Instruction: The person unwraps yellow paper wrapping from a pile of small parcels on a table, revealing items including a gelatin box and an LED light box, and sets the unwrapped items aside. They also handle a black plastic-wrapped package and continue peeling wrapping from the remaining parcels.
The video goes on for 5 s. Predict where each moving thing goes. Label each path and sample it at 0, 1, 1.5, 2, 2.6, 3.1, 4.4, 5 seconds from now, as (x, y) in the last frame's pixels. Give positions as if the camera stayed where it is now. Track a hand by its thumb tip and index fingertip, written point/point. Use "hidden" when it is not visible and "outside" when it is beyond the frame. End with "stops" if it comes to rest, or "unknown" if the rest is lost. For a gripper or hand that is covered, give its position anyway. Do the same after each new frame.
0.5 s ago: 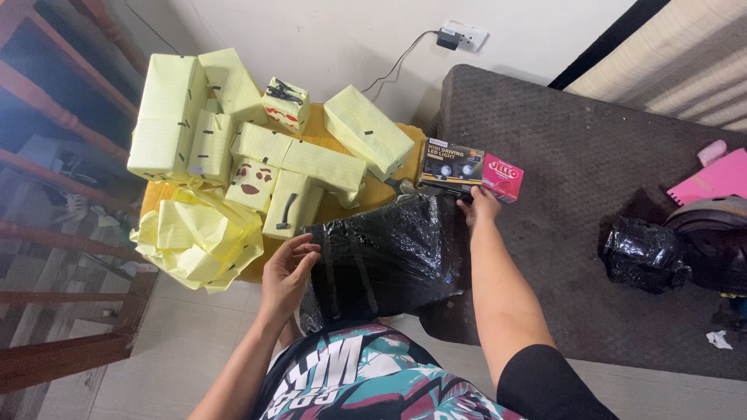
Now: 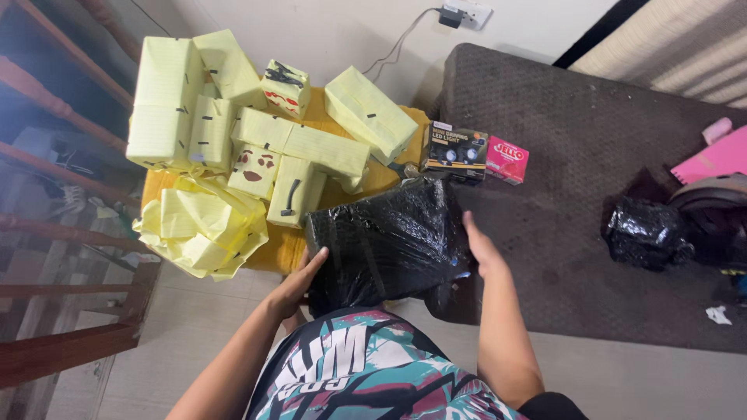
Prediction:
large black plastic-wrapped package: (388, 247) (531, 253) (525, 255) (518, 258) stops
yellow paper-wrapped box with black tape: (295, 191) (295, 191) (295, 191) (310, 188) (311, 182) (331, 186) (348, 196) (354, 197)
left hand: (324, 252)/(313, 246) (498, 371)/(510, 327) (438, 295)/(446, 284) (317, 219)/(291, 196) (274, 195)/(286, 193) (277, 191)/(309, 202) (315, 194)/(314, 192) (321, 198)/(322, 194)
right hand: (466, 213)/(455, 224) (500, 206)/(543, 181) (493, 219)/(515, 180) (383, 223)/(382, 210) (326, 200)/(339, 190) (331, 189)/(328, 164) (338, 196)/(356, 165) (342, 197)/(364, 165)

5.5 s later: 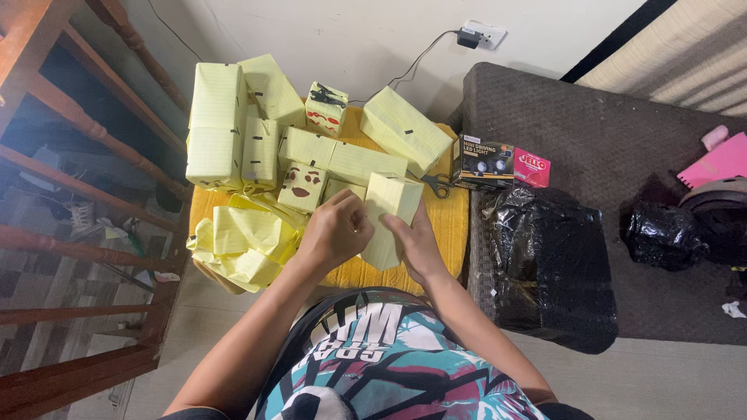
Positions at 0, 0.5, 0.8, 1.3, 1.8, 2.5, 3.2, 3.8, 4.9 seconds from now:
yellow paper-wrapped box with black tape: (390, 218) (387, 223) (389, 222) (391, 220) (371, 219) (361, 220) (392, 194) (425, 183) (402, 197)
left hand: (366, 219)/(357, 221) (358, 214)/(358, 215) (359, 212)/(361, 214) (347, 209)/(352, 209) (246, 226)/(244, 227) (266, 238)/(259, 234) (360, 219)/(360, 207) (371, 215)/(376, 215) (366, 224)/(365, 225)
right hand: (387, 217)/(397, 189) (403, 212)/(381, 198) (408, 209)/(377, 206) (412, 206)/(378, 202) (386, 202)/(354, 204) (378, 203)/(347, 204) (419, 178)/(392, 169) (432, 198)/(456, 164) (427, 188)/(399, 176)

